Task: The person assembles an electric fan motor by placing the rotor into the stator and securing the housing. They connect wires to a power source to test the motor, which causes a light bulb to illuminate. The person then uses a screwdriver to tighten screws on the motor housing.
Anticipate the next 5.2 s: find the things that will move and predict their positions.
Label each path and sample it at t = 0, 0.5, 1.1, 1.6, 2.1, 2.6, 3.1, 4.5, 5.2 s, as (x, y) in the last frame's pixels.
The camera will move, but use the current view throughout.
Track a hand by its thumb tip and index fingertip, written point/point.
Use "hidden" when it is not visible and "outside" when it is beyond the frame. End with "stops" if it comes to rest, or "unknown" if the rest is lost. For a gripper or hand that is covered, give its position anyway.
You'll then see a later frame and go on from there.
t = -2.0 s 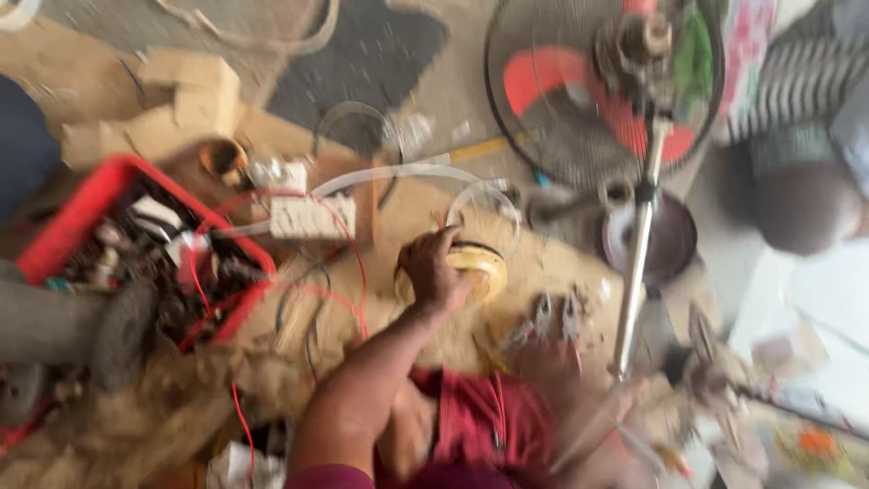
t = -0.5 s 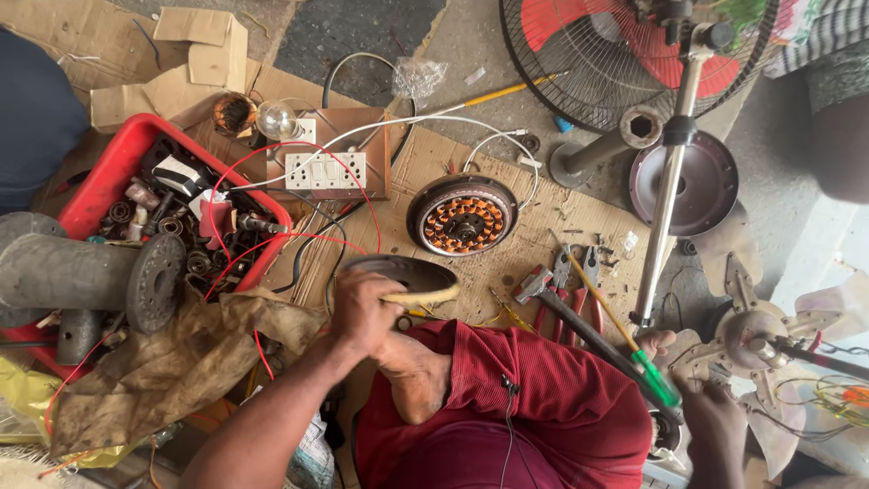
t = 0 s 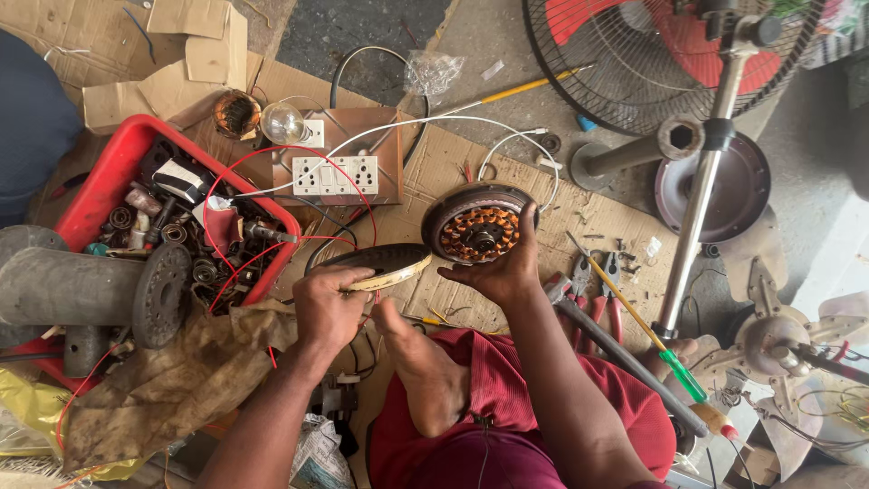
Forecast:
cream motor end cover with dark inside: (377, 266) (377, 266) (379, 278) (370, 291) stops
fan motor housing with copper-wound stator: (479, 225) (476, 208) (480, 221) stops
metal rotor ring: (479, 230) (478, 219) (481, 229) (536, 300) (496, 273) (483, 240) (479, 233) stops
left hand: (364, 289)/(368, 267) (369, 291)/(376, 273) (390, 334)/(388, 312) (437, 308)/(443, 320) (455, 279)/(454, 265) (439, 249)/(434, 239) (435, 246)/(427, 235) (439, 242)/(428, 240) (434, 228)/(416, 218)
right hand: (539, 206)/(479, 214) (524, 185)/(474, 196) (531, 206)/(481, 206) (610, 306)/(524, 251) (552, 282)/(559, 240) (530, 249)/(533, 225) (523, 240)/(528, 219) (522, 229)/(529, 211) (527, 221)/(532, 197)

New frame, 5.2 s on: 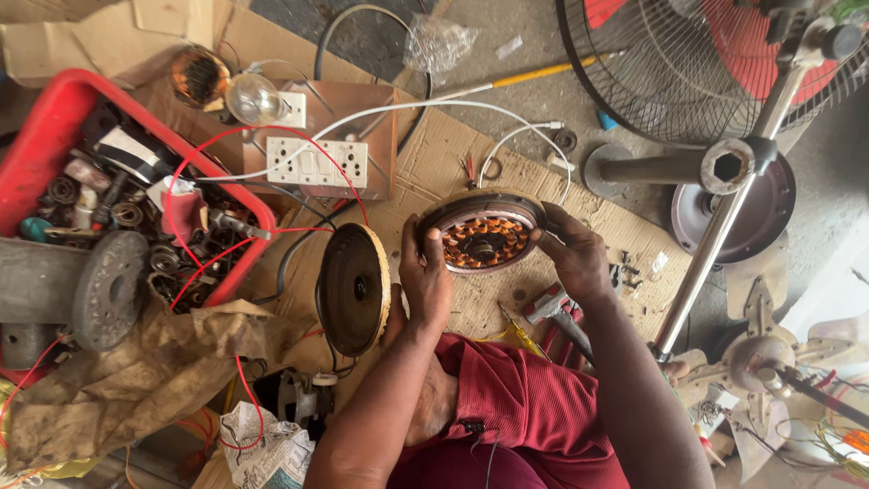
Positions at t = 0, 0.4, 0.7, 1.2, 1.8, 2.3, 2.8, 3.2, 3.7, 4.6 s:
fan motor housing with copper-wound stator: (483, 235) (486, 233) (489, 233) (489, 231) (502, 306) (493, 317) (491, 299) (493, 308) (498, 319) (498, 333)
metal rotor ring: (483, 239) (487, 237) (490, 238) (490, 235) (501, 304) (493, 315) (491, 296) (496, 305) (500, 316) (499, 331)
hammer with dark metal handle: (565, 322) (565, 322) (565, 322) (565, 322) (565, 322) (573, 330) (589, 473) outside (636, 415) (559, 366)
left hand: (433, 232)/(413, 214) (438, 228)/(432, 216) (450, 229)/(428, 213) (457, 223)/(443, 213) (461, 308)/(465, 281) (454, 328)/(460, 301) (461, 309)/(468, 295) (469, 316)/(472, 293) (466, 339)/(473, 306) (470, 341)/(474, 309)
right hand: (534, 235)/(542, 207) (532, 232)/(547, 203) (533, 224)/(541, 202) (529, 224)/(535, 203) (558, 268)/(569, 257) (559, 340)/(574, 318) (563, 438)/(580, 390) (591, 454)/(602, 404) (625, 392)/(620, 367) (532, 363)/(539, 316)

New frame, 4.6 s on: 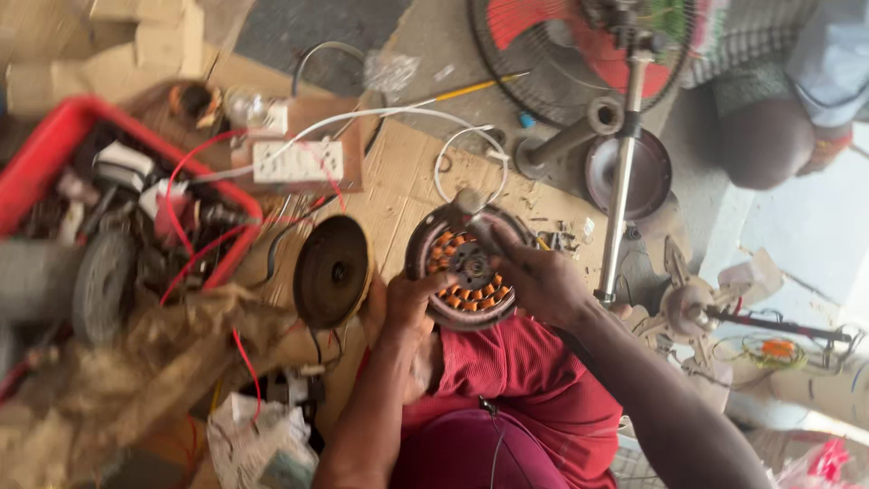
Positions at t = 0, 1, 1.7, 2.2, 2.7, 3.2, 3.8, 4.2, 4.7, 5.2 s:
cream motor end cover with dark inside: (333, 272) (333, 272) (333, 272) (327, 283) (271, 205) (286, 300) (406, 277) (396, 305) (433, 313) (434, 311)
fan motor housing with copper-wound stator: (470, 266) (463, 279) (553, 346) (630, 408) (623, 409) (611, 392) (563, 317) (507, 306) (514, 289) (502, 278)
metal rotor ring: (470, 269) (463, 282) (552, 354) (626, 408) (618, 406) (605, 389) (558, 314) (500, 304) (507, 287) (489, 275)
hammer with dark metal handle: (523, 265) (569, 252) (571, 260) stops
left hand: (448, 280)/(446, 259) (432, 284)/(439, 261) (534, 361)/(561, 308) (503, 342)/(511, 267) (499, 306)/(514, 252) (444, 300)/(472, 268) (539, 214)/(564, 228) (523, 222)/(551, 238) (449, 224)/(489, 237) (458, 220)/(495, 229)
right hand: (501, 269)/(500, 237) (558, 255)/(560, 238) (564, 290)/(560, 277) (699, 393)/(644, 351) (652, 403)/(615, 363) (640, 378)/(606, 352) (604, 307)/(567, 278) (538, 290)/(516, 275) (550, 270)/(519, 259) (526, 260)/(505, 235)

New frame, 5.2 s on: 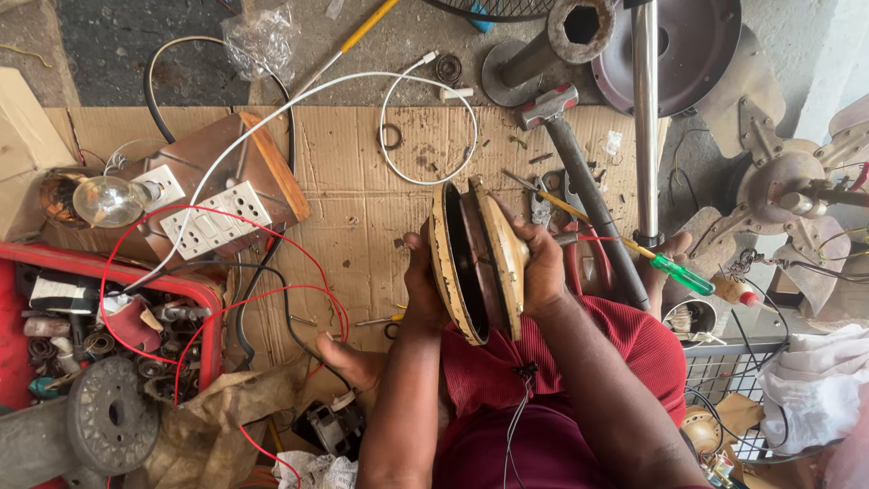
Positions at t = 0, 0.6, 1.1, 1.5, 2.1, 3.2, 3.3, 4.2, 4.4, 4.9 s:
cream motor end cover with dark inside: (459, 264) (455, 259) (434, 265) (426, 263) (417, 265) (406, 273) (406, 271) hidden hidden hidden
fan motor housing with copper-wound stator: (498, 258) (485, 254) (462, 257) (454, 257) (445, 250) (427, 235) (425, 231) (428, 242) stops
left hand: (408, 235)/(464, 210) (415, 229)/(465, 198) (389, 245)/(440, 215) (385, 248)/(436, 215) (387, 245)/(432, 210) (397, 229)/(421, 198) (376, 248)/(395, 218) (366, 248)/(360, 246) (365, 250)/(358, 248) (370, 260)/(360, 254)
right hand: (520, 226)/(487, 196) (506, 220)/(475, 197) (486, 218)/(457, 197) (473, 211)/(448, 214) (450, 200)/(439, 209) (419, 198)/(418, 173) (422, 200)/(419, 173) (487, 229)/(491, 213) (484, 228)/(487, 210) (477, 214)/(481, 205)

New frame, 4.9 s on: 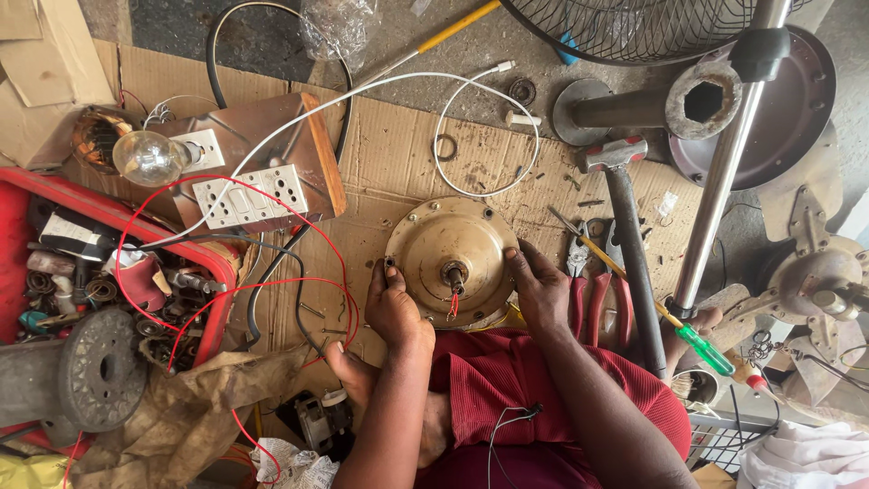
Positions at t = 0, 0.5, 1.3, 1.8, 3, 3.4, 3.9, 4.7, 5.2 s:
fan motor housing with copper-wound stator: (451, 264) (453, 263) (454, 264) (453, 263) (452, 264) (452, 265) (451, 268) (498, 280) (472, 262)
left hand: (392, 267)/(382, 255) (390, 263)/(386, 256) (393, 246)/(393, 254) (398, 256)/(383, 259) (398, 262)/(383, 255) (396, 260)/(387, 253) (394, 261)/(393, 249) (443, 296)/(424, 251) (420, 256)/(411, 244)
right hand: (512, 253)/(516, 241) (513, 256)/(517, 242) (501, 294)/(508, 246) (494, 301)/(507, 244) (542, 317)/(536, 278) (526, 291)/(530, 273) (499, 241)/(500, 229) (567, 285)/(562, 244) (531, 259)/(525, 238)

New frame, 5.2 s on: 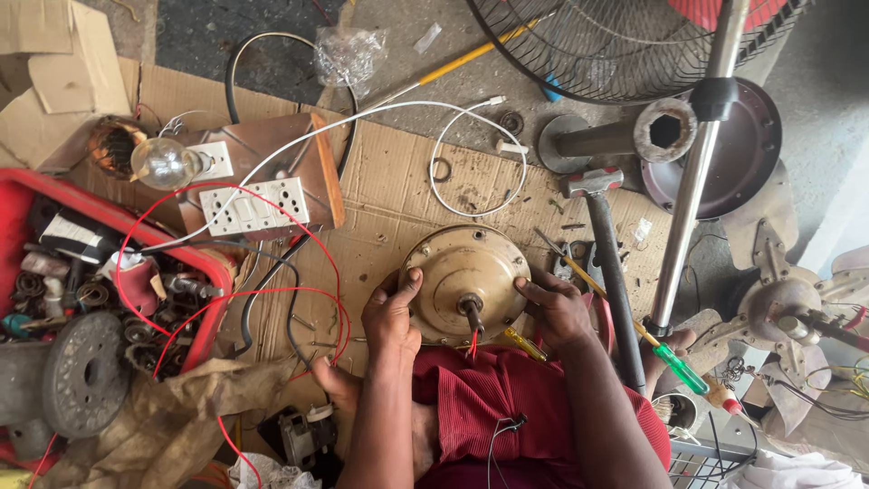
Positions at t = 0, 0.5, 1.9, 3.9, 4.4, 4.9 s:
fan motor housing with copper-wound stator: (466, 284) (461, 279) (461, 272) (461, 266) (462, 265) (473, 235)
left hand: (416, 275)/(407, 265) (411, 257)/(403, 258) (450, 251)/(412, 255) (450, 245)/(414, 251) (450, 245)/(417, 251) (455, 231)/(421, 220)
right hand: (522, 282)/(516, 263) (513, 269)/(505, 255) (485, 259)/(498, 253) (522, 182)/(530, 155) (492, 250)/(502, 246) (512, 240)/(526, 223)

